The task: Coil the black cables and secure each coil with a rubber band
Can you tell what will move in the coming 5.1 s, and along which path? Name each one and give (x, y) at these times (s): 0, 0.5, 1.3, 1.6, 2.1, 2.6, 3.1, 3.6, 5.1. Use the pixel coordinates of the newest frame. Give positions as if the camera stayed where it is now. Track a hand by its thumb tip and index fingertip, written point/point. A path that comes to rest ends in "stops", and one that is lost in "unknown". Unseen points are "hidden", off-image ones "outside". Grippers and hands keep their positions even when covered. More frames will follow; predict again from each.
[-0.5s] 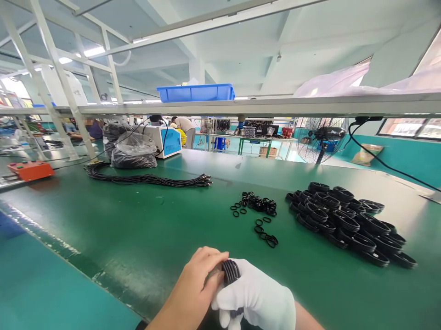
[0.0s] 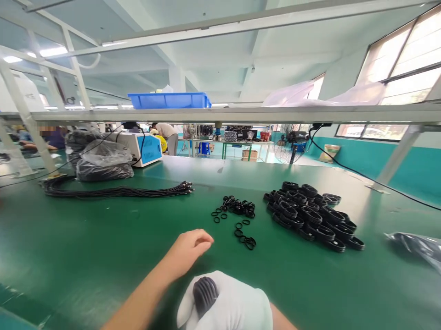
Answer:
coiled black cable: (205, 297) (215, 272) (220, 263) (222, 264) (211, 284) (214, 273) (224, 267) (222, 268) (206, 275)
black rubber band: hidden (231, 227) (201, 278) (202, 298) (215, 290) (201, 274) (209, 275) (204, 260) hidden
left hand: (210, 245)/(215, 247) (232, 225)/(229, 228) (197, 276)/(197, 283) (197, 298)/(195, 297) (210, 309)/(216, 274) (194, 272)/(202, 287) (200, 277)/(207, 274) (206, 262)/(206, 250) (196, 267)/(209, 261)
right hand: outside/(187, 321) (198, 290)/(194, 278) (212, 274)/(213, 263) (210, 286)/(204, 263) (199, 311)/(215, 253) (210, 302)/(206, 274) (223, 301)/(216, 266) (217, 295)/(205, 260) (202, 306)/(192, 271)

